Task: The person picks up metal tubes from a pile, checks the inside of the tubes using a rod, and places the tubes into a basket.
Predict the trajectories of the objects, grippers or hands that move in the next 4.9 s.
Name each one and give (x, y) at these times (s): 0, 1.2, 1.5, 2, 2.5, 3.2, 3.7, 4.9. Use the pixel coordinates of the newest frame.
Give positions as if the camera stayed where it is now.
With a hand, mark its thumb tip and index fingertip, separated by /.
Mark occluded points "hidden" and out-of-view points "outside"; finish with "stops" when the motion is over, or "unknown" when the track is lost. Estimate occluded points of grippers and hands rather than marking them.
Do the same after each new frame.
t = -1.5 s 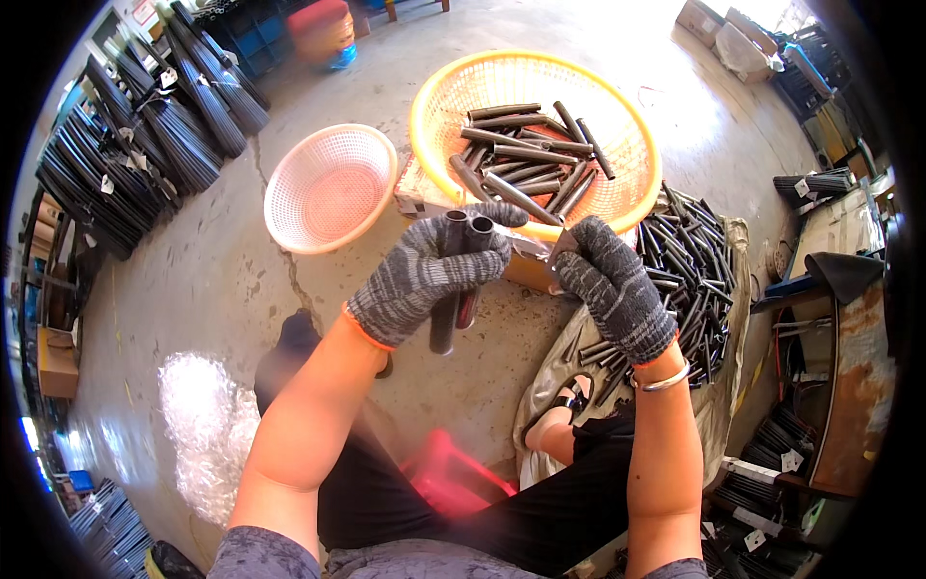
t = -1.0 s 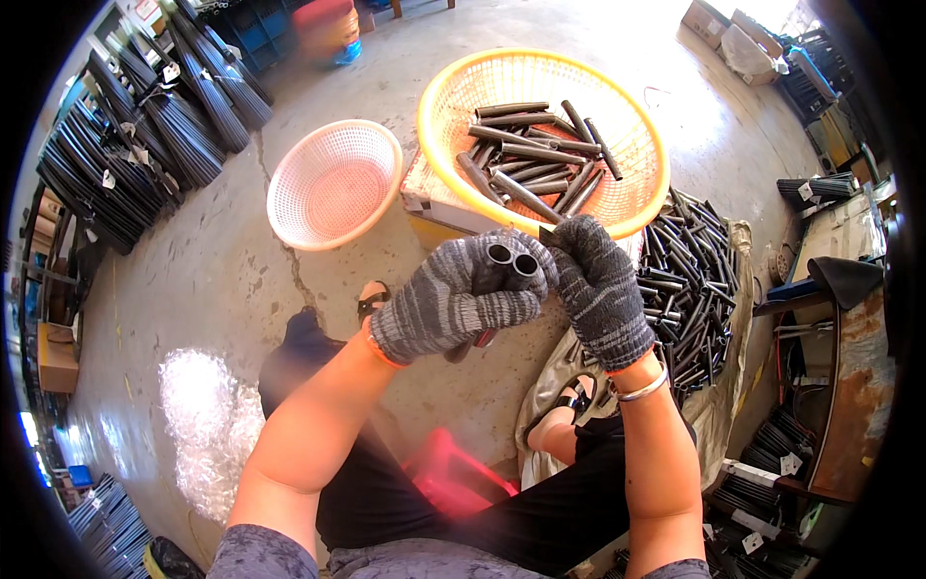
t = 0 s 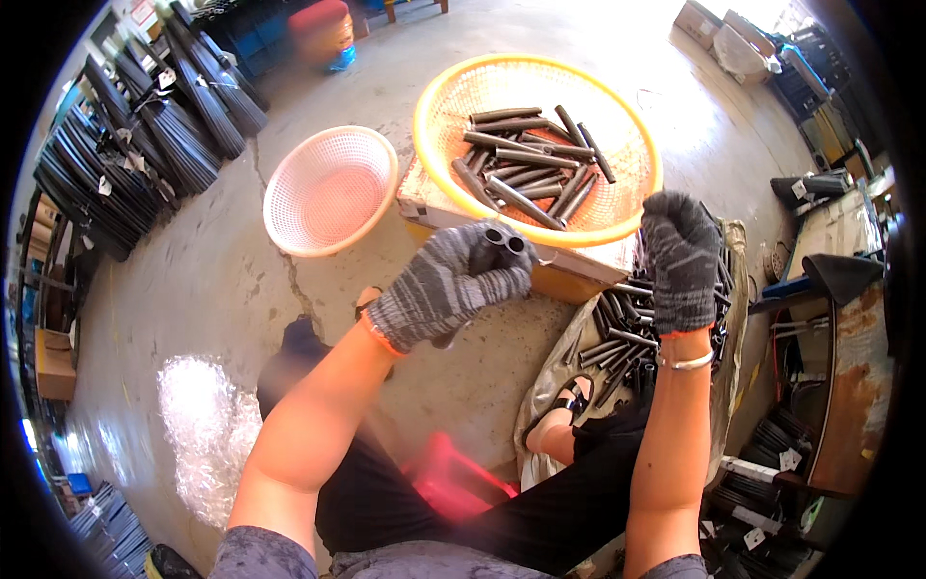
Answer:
bunch of dark metal tubes: (486, 263) (611, 157) (614, 147) hidden hidden hidden hidden hidden
small flat metal blade: hidden (672, 202) (633, 233) hidden hidden hidden hidden hidden
left hand: (523, 285)/(527, 267) (591, 227)/(578, 150) (619, 260)/(626, 219) (278, 284)/(278, 273) (168, 418)/(158, 395) (353, 331)/(371, 285) (474, 345)/(490, 313) (453, 323)/(461, 306)
right hand: (650, 213)/(651, 204) (706, 192)/(661, 180) (716, 204)/(627, 183) (679, 209)/(658, 190) (644, 208)/(637, 177) (589, 305)/(578, 280) (608, 347)/(606, 344) (597, 356)/(603, 358)

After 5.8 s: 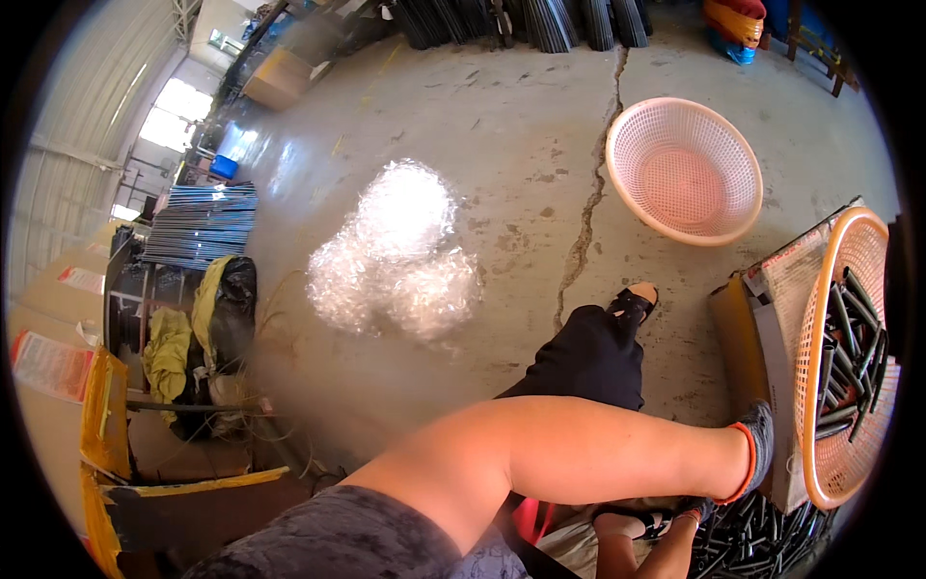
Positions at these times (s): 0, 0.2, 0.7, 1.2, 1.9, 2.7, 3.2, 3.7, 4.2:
small flat metal blade: hidden hidden hidden hidden (807, 478) (820, 469) hidden (823, 491) (805, 482)
bunch of dark metal tubes: hidden hidden (704, 465) (753, 449) (777, 447) (759, 477) (742, 458) (758, 430) (756, 476)
left hand: (745, 474)/(754, 459) (755, 470)/(767, 455) (762, 464)/(784, 418) (827, 422)/(829, 421) (783, 481)/(812, 450) (770, 496)/(817, 460) (747, 485)/(774, 469) (751, 456)/(780, 435) (783, 496)/(784, 478)
right hand: (705, 485)/(707, 485) (703, 481)/(705, 481) (688, 466)/(698, 457) (760, 461)/(766, 444) (793, 495)/(806, 485) (815, 476)/(820, 478) (831, 494)/(835, 498) (777, 484)/(786, 487) (787, 495)/(802, 490)

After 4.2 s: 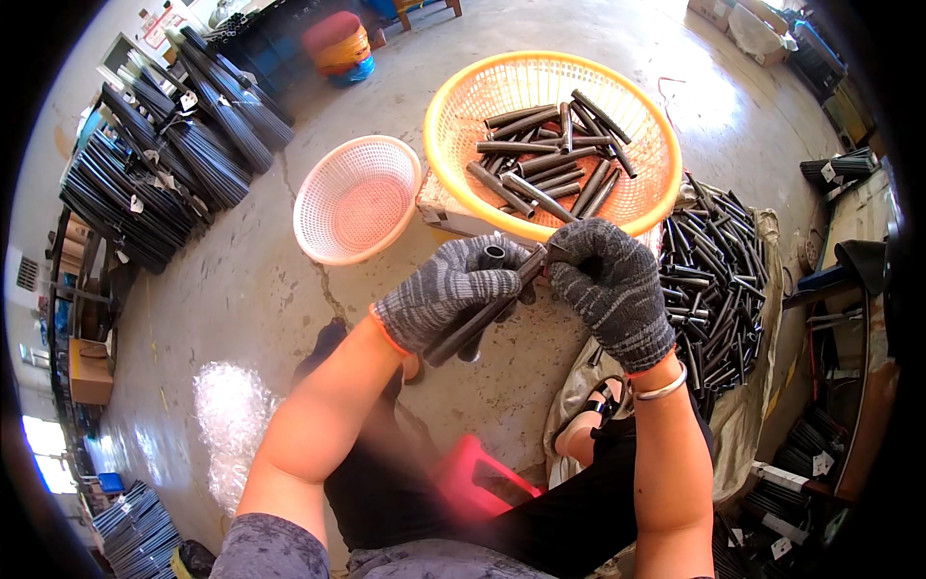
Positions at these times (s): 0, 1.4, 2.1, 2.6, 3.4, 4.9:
small flat metal blade: (554, 252) (545, 254) hidden hidden (582, 237) (574, 259)
bunch of dark metal tubes: (483, 307) (506, 276) (489, 280) (494, 278) (482, 329) (446, 331)
left hand: (521, 285)/(531, 275) (536, 299)/(526, 255) (531, 295)/(515, 266) (532, 294)/(522, 262) (502, 348)/(532, 316) (488, 310)/(505, 269)
right hand: (557, 275)/(558, 256) (546, 275)/(549, 265) (544, 275)/(544, 266) (544, 268)/(549, 261) (592, 252)/(596, 243) (573, 273)/(574, 260)

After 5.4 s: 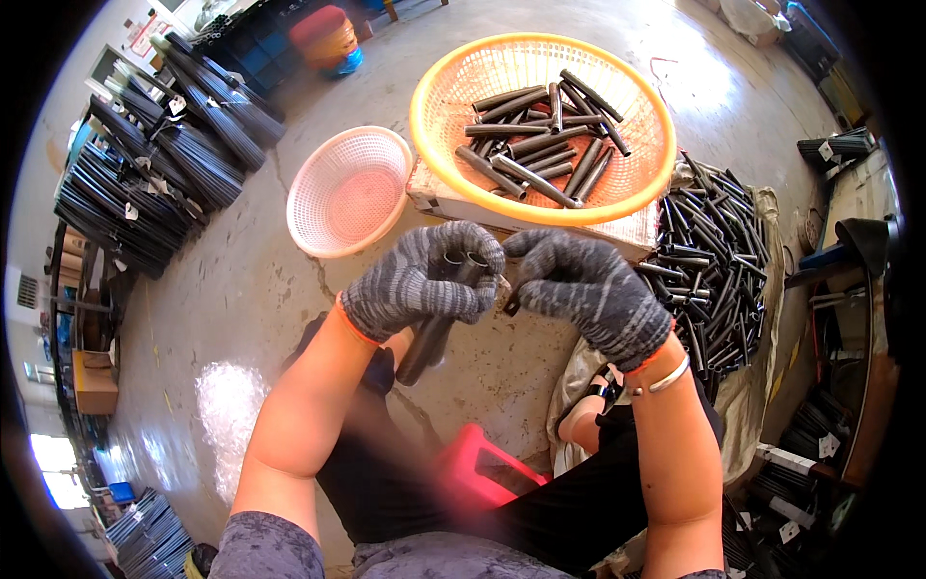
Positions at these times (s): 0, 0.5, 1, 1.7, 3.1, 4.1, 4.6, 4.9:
small flat metal blade: (512, 300) (516, 284) (525, 252) (524, 266) (657, 176) (620, 225) (655, 194) (692, 195)
bunch of dark metal tubes: (438, 318) (440, 318) (444, 318) (451, 332) (504, 158) (554, 146) stops
left hand: (481, 308)/(497, 267) (485, 302)/(497, 262) (484, 307)/(500, 273) (494, 329)/(515, 299) (546, 185)/(571, 96) (549, 202)/(564, 172) (499, 317)/(483, 293) (463, 320)/(459, 292)
right hand: (513, 279)/(513, 261) (518, 282)/(516, 273) (528, 265)/(533, 252) (536, 269)/(538, 255) (659, 177)/(660, 175) (652, 202)/(634, 187) (675, 175)/(666, 173) (712, 187)/(702, 182)

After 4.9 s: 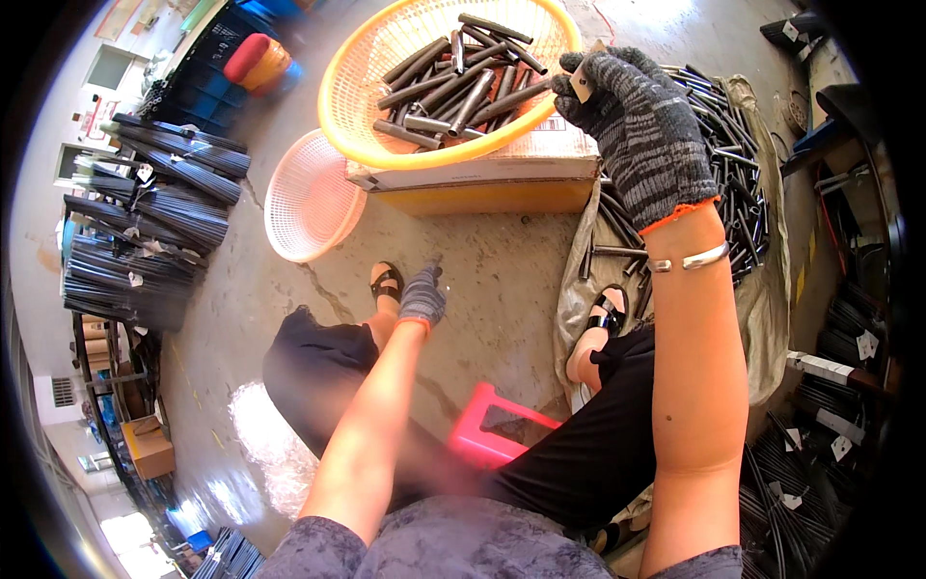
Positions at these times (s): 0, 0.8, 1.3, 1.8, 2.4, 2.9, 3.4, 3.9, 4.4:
small flat metal blade: (583, 80) (722, 108) (749, 150) (735, 149) (693, 136) (682, 134) (554, 118) (344, 168) hidden
bunch of dark metal tubes: hidden hidden hidden (590, 248) (582, 255) (589, 266) (530, 191) (370, 199) (393, 204)
left hand: (443, 282)/(435, 257) (548, 311)/(545, 297) (616, 267)/(615, 260) (596, 270)/(575, 236) (586, 273)/(573, 264) (590, 285)/(578, 273) (536, 230)/(539, 217) (403, 210)/(401, 214) (410, 214)/(411, 191)
right hand: (602, 62)/(591, 63) (740, 106)/(728, 98) (772, 156)/(756, 137) (756, 140)/(732, 122) (723, 141)/(702, 127) (705, 144)/(690, 134) (556, 104)/(552, 102) (383, 172)/(386, 166) (408, 166)/(416, 161)

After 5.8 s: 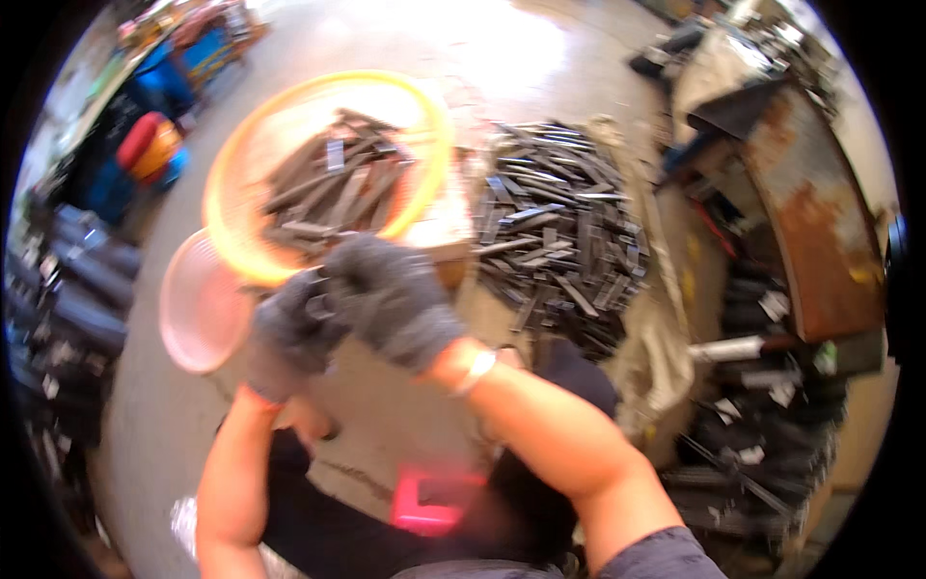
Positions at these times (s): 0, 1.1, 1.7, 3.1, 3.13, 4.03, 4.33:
bunch of dark metal tubes: (321, 316) (300, 324) (306, 333) (312, 332) (314, 330) (325, 299) (328, 304)
left hand: (352, 318)/(335, 280) (313, 315)/(297, 273) (311, 318)/(302, 280) (340, 340)/(348, 294) (341, 338)/(348, 295) (348, 310)/(333, 282) (344, 309)/(333, 282)
right hand: (333, 281)/(342, 278) (318, 270)/(325, 270) (320, 274)/(320, 266) (374, 246)/(377, 237) (370, 255)/(372, 247) (347, 280)/(345, 273) (350, 278)/(350, 275)

